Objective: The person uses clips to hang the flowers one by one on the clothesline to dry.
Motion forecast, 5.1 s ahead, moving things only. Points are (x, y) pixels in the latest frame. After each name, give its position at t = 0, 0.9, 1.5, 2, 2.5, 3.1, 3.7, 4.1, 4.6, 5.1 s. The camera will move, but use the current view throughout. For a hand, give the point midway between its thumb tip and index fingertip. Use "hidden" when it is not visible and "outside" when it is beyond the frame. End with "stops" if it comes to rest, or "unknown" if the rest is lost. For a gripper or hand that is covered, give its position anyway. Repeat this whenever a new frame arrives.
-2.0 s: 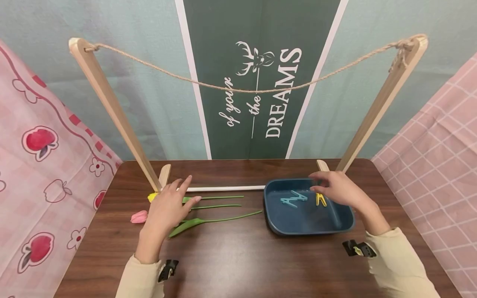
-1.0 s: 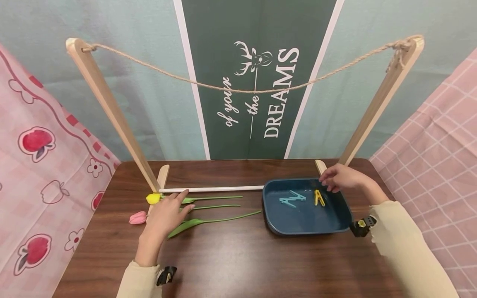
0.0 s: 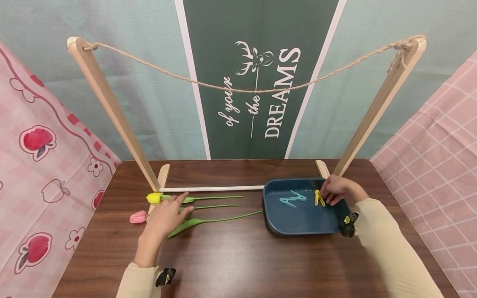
yellow clothespin: (319, 198) (319, 198) (320, 196) (312, 189) (296, 186) (280, 186) (263, 191) (256, 196) stops
left hand: (193, 202) (193, 204) (194, 204) (201, 203) (209, 202) (227, 200) (236, 201) (243, 197) (250, 198) (252, 199)
right hand: (328, 196) (326, 202) (329, 199) (323, 191) (309, 188) (293, 188) (277, 192) (270, 196) (266, 196) (265, 197)

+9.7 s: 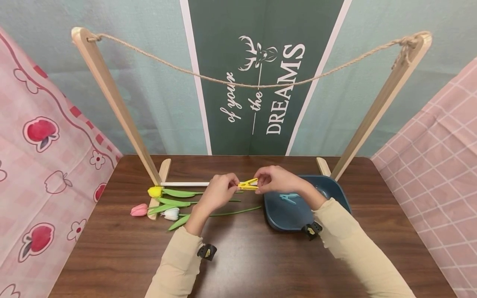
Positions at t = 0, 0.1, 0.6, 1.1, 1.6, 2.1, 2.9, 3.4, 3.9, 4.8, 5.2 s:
yellow clothespin: (248, 185) (248, 184) (248, 183) (249, 184) (249, 184) (250, 183) (257, 181) (259, 180) (262, 182) stops
left hand: (243, 189) (244, 189) (245, 189) (245, 189) (246, 189) (246, 189) (225, 187) (217, 199) (218, 211) (218, 217) (217, 216)
right hand: (261, 189) (261, 188) (261, 185) (262, 186) (263, 185) (264, 184) (271, 181) (274, 181) (276, 182) stops

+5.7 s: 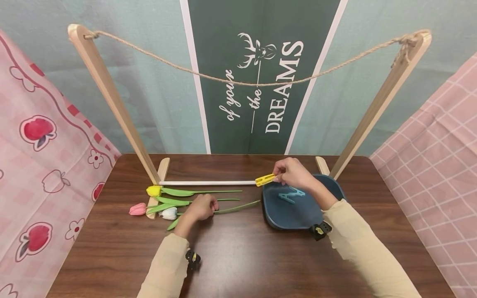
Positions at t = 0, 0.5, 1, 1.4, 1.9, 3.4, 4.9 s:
yellow clothespin: (265, 180) (268, 176) (267, 177) (267, 178) (266, 178) (263, 165) (264, 139)
white tulip with green stem: (207, 214) (207, 210) (203, 202) (203, 197) (205, 187) (221, 156) (223, 138)
left hand: (215, 213) (215, 209) (210, 200) (209, 194) (209, 185) (224, 156) (227, 139)
right hand: (280, 179) (281, 177) (281, 178) (281, 177) (280, 177) (279, 164) (281, 136)

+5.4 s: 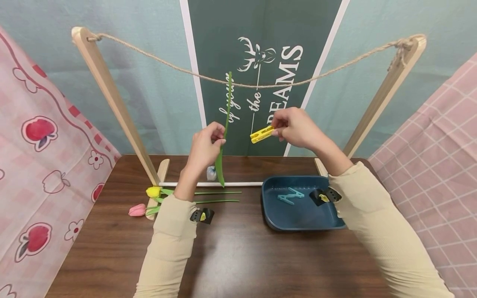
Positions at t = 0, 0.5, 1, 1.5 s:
yellow clothespin: (262, 134) (260, 128) (258, 118) (255, 105)
right hand: (279, 132) (277, 125) (276, 113) (273, 99)

